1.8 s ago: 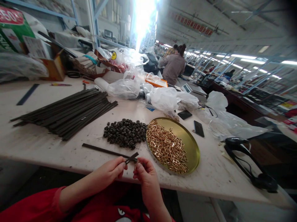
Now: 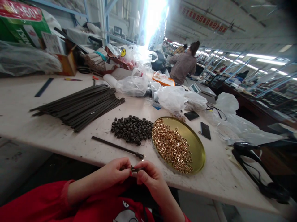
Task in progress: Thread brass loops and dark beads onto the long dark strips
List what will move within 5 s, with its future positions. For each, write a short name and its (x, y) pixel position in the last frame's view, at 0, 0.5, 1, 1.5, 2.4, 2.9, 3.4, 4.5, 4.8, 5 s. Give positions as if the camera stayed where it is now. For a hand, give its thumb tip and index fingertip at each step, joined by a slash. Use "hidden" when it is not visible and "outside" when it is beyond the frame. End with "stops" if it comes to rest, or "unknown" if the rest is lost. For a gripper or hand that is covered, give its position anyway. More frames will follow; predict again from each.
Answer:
long dark strip: (130, 170) (130, 171) (133, 175) (133, 171) (131, 167) (131, 165) (130, 163) (130, 153) (130, 152) (132, 148)
brass loop buckle: (134, 173) (133, 170) (135, 175) (137, 170) (136, 170) (139, 167) (135, 167) hidden hidden hidden
left hand: (133, 173)/(129, 174) (134, 172)/(131, 174) (138, 178)/(134, 176) (137, 175)/(135, 178) (135, 169)/(139, 157) (133, 166)/(138, 152) (132, 165)/(135, 151) (133, 153)/(130, 157) (133, 152)/(129, 156) (136, 148)/(133, 153)
right hand: (137, 173)/(135, 171) (136, 173)/(134, 174) (137, 178)/(135, 180) (139, 174)/(138, 172) (140, 166)/(137, 165) (136, 163)/(134, 170) (137, 163)/(135, 169) (142, 147)/(139, 146) (140, 147)/(138, 146) (140, 148)/(141, 147)

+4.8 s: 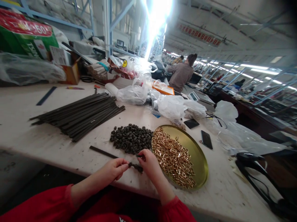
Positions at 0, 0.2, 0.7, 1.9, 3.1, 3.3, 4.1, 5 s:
long dark strip: (129, 165) (132, 161) (132, 162) (128, 186) (130, 188) (130, 192) (129, 187) (132, 196)
dark bead ring: (139, 156) (141, 157) (141, 160) (132, 179) (133, 186) (132, 191) (132, 187) (134, 196)
left hand: (132, 165)/(128, 169) (135, 161)/(132, 166) (138, 162)/(136, 166) (134, 179)/(136, 160) (133, 192)/(135, 188) (132, 196)/(134, 195) (129, 191)/(138, 177) (131, 200)/(140, 181)
right hand: (140, 158)/(138, 157) (139, 160)/(140, 159) (141, 163)/(143, 163) (134, 179)/(129, 174) (135, 184)/(137, 187) (135, 191)/(135, 191) (136, 188)/(132, 179) (137, 198)/(130, 184)

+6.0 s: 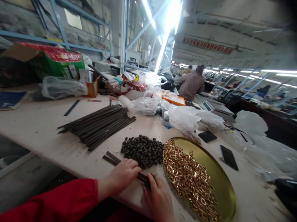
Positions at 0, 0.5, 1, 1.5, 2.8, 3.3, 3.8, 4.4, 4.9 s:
long dark strip: (128, 168) (130, 155) stops
long dark strip: hidden hidden (129, 137) (133, 169) (129, 169) (142, 173) (145, 171) (151, 180) (148, 174)
dark bead ring: hidden hidden hidden (157, 160) (149, 160) (162, 168) (164, 169) (155, 180) hidden
left hand: (137, 177)/(138, 179) (122, 126)/(120, 126) (129, 138)/(128, 142) (138, 166)/(135, 180) (136, 167)/(138, 169) (149, 173)/(149, 179) (152, 174)/(152, 180) (154, 177)/(154, 174) (148, 177)/(147, 182)
right hand: (148, 186)/(147, 176) (145, 182)/(150, 167) (147, 171)/(144, 170) (158, 159)/(155, 160) (152, 163)/(149, 161) (166, 166)/(163, 167) (168, 169)/(167, 173) (155, 182)/(150, 179) (172, 164)/(172, 160)

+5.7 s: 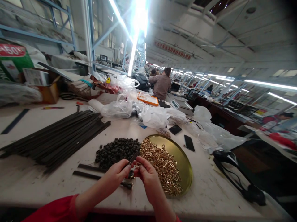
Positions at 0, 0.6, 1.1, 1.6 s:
long dark strip: (124, 166) (120, 166) (121, 170) (119, 173)
brass loop buckle: (136, 166) (133, 165) (130, 167) (132, 170)
left hand: (133, 166)/(131, 172) (130, 164)/(127, 170) (126, 169)/(127, 171) (127, 171)/(125, 175)
right hand: (139, 164)/(137, 158) (137, 166)/(128, 173) (132, 167)/(129, 165) (135, 166)/(133, 161)

